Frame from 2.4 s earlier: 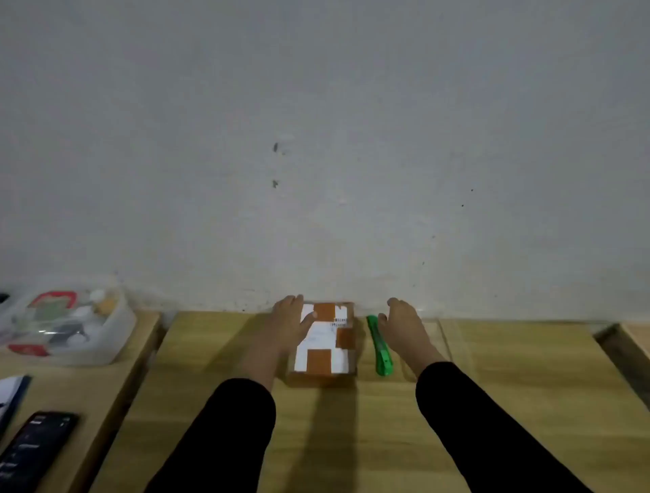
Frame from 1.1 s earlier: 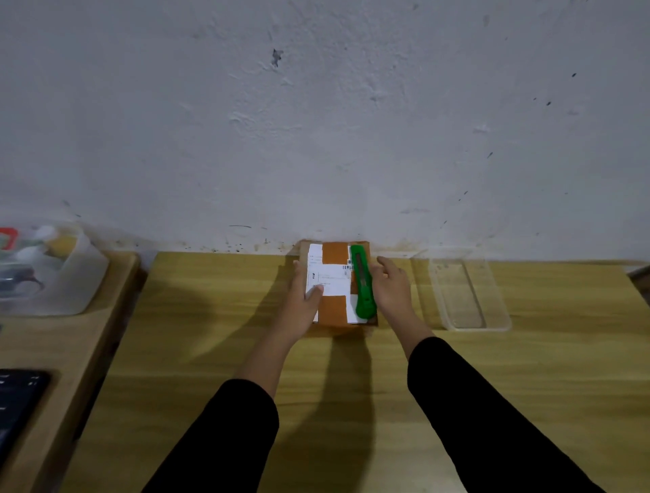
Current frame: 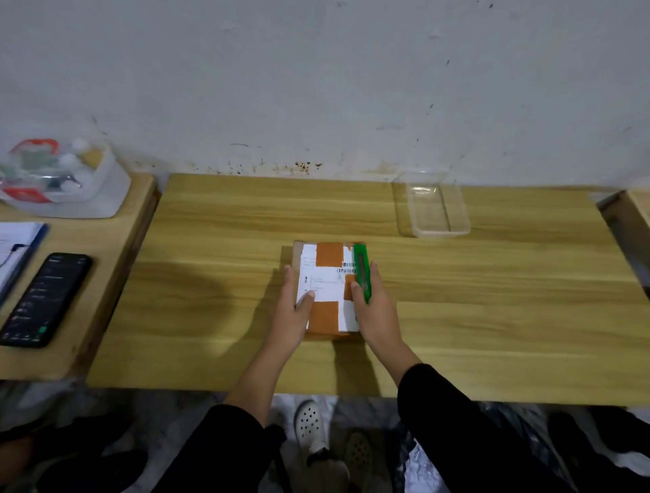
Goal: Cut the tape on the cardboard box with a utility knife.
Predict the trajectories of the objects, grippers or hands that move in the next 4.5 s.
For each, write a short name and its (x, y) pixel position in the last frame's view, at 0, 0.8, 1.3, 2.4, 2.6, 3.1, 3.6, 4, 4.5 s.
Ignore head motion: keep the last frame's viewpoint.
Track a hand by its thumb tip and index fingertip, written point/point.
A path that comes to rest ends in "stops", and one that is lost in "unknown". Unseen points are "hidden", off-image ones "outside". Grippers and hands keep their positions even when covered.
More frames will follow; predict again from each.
taped cardboard box: (327, 289) (310, 263) (305, 255) (306, 254) (306, 253) (308, 252) (332, 260) (348, 265) (348, 266)
green utility knife: (363, 271) (376, 246) (358, 228) (350, 224) (357, 231) (387, 246) (397, 251) stops
left hand: (313, 290)/(289, 264) (286, 262)/(250, 255) (272, 241)/(248, 227) (271, 242)/(248, 229) (270, 243)/(248, 231) (272, 245)/(248, 234) (316, 273)/(291, 249) (349, 285)/(315, 253) (348, 284)/(313, 253)
right hand: (354, 281)/(375, 258) (374, 254)/(382, 227) (362, 239)/(358, 223) (361, 232)/(348, 224) (370, 241)/(359, 245) (398, 254)/(383, 251) (403, 261)/(389, 250) (410, 254)/(395, 247) (408, 260)/(393, 259)

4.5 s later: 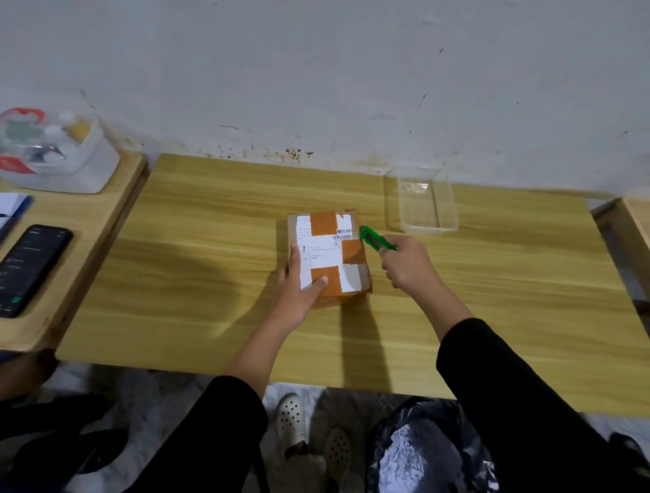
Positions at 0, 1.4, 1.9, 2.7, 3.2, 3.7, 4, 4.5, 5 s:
taped cardboard box: (328, 255) (333, 272) (320, 254) (322, 257) (322, 257) (315, 248) (307, 234) (301, 217) (298, 213)
green utility knife: (378, 241) (399, 256) (382, 251) (386, 269) (404, 278) (385, 267) (372, 239) (367, 193) (359, 189)
left hand: (326, 272)/(294, 240) (322, 248)/(310, 216) (304, 260)/(268, 236) (305, 259)/(269, 237) (304, 259)/(269, 238) (297, 246)/(267, 219) (286, 229)/(266, 200) (283, 205)/(278, 175) (270, 200)/(248, 182)
right hand: (388, 251)/(374, 250) (407, 267)/(390, 254) (390, 263)/(373, 256) (399, 285)/(388, 289) (416, 293)/(397, 280) (389, 271)/(381, 252) (374, 238)/(374, 221) (364, 195)/(374, 184) (355, 183)/(353, 179)

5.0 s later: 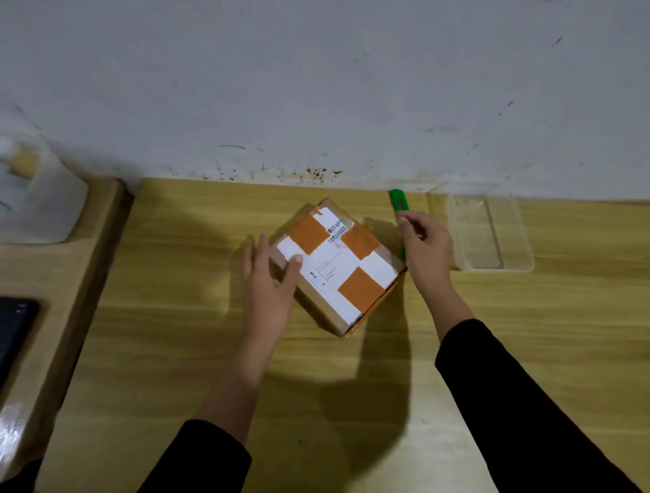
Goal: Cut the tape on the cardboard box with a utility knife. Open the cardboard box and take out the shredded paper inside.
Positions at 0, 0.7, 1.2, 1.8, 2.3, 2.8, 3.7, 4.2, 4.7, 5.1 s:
taped cardboard box: (337, 266) (319, 318) (329, 321) (331, 321) (331, 318) (337, 330) (337, 302) stops
left hand: (300, 253)/(267, 226) (279, 345)/(260, 335) (291, 357)/(261, 324) (299, 372)/(286, 338) (299, 365)/(292, 345) (293, 284)/(290, 267) (313, 255)/(298, 213) (334, 311)/(321, 253) (328, 364)/(328, 281) (312, 350)/(320, 272)
right hand: (406, 218)/(401, 210) (398, 321)/(398, 305) (389, 360)/(391, 342) (372, 364)/(368, 355) (352, 361)/(349, 354) (362, 265)/(362, 270) (378, 248)/(391, 217) (364, 299)/(374, 254) (345, 367)/(342, 284) (347, 357)/(334, 284)

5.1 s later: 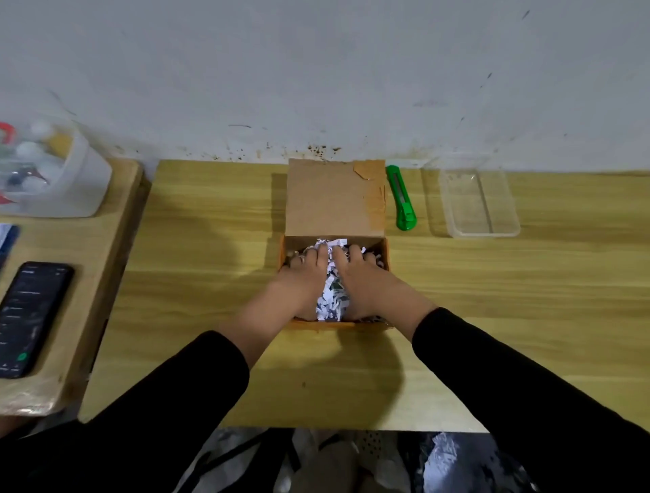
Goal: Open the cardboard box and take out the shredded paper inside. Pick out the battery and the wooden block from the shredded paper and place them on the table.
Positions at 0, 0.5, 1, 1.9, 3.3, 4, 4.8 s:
white shredded paper: (332, 283) (332, 285) (339, 279) (520, 312) (522, 317) (520, 312) (528, 318)
green battery bundle: hidden hidden hidden hidden (530, 319) (549, 321) (648, 255)
left hand: (314, 307)/(320, 238) (326, 306)/(323, 250) (310, 286)/(324, 241) (505, 327)/(506, 273) (496, 316)/(492, 275) (488, 307)/(476, 271) (492, 307)/(477, 272)
right hand: (345, 313)/(333, 249) (331, 309)/(330, 251) (337, 292)/(340, 245) (503, 330)/(506, 277) (580, 339)/(565, 317) (518, 326)/(535, 299) (611, 251)/(618, 244)

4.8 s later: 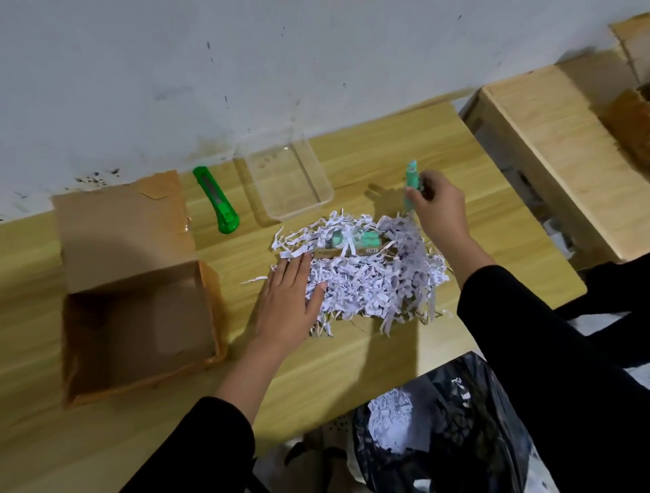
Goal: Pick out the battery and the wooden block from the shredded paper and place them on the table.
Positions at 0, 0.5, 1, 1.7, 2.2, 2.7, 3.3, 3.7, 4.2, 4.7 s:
white shredded paper: (361, 276) (360, 271) (363, 274) (360, 280) (364, 276) (363, 275) (353, 271) (357, 270) (362, 277) (375, 277)
green battery bundle: (411, 183) (397, 165) (391, 177) stops
wooden block with green batteries: (350, 245) (350, 245) (350, 245) (348, 242) (384, 222) (421, 200) (348, 164) (346, 176) stops
small white paper scraps: hidden hidden (419, 183) (419, 183) (419, 183) (419, 183) (419, 183) (419, 183) (419, 183) (407, 203)
left hand: (324, 281)/(308, 249) (324, 281)/(308, 250) (324, 281)/(308, 251) (321, 282)/(307, 251) (321, 282)/(306, 251) (320, 282)/(306, 254) (326, 282)/(310, 261) (332, 275)/(318, 258) (334, 278)/(322, 256) (340, 275)/(327, 257)
right hand: (408, 185)/(415, 175) (389, 172)/(402, 156) (406, 205)/(413, 192) (362, 259)/(358, 233) (397, 219)/(398, 212) (436, 210)/(436, 211) (356, 175)/(359, 173) (355, 190)/(355, 181) (371, 238)/(365, 235) (413, 212)/(405, 205)

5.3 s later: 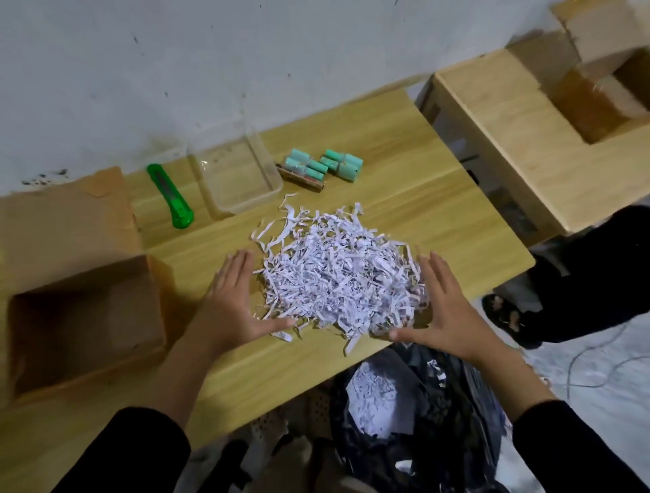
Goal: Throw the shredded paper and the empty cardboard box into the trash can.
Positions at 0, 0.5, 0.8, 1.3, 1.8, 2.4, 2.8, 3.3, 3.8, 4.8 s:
white shredded paper: (338, 272) (337, 262) (327, 266) (326, 289) (359, 296) (419, 400) (399, 402) (379, 404) stops
small white paper scraps: hidden hidden hidden (359, 209) (359, 209) (359, 209) (359, 209) (359, 209) (359, 209) (359, 225)
left hand: (294, 325)/(253, 248) (326, 307)/(320, 221) (318, 293)/(316, 229) (294, 304)/(309, 264) (328, 310)/(350, 287) (453, 451)/(479, 404) (452, 452)/(459, 416) (481, 422)/(490, 398) (303, 298)/(296, 277) (300, 287)/(288, 255)
right hand: (390, 334)/(420, 249) (345, 310)/(346, 215) (345, 291)/(325, 222) (358, 300)/(327, 266) (399, 327)/(375, 293) outside/(509, 434) (476, 484)/(485, 433) (491, 443)/(493, 409) (396, 311)/(423, 278) (346, 232)/(351, 210)

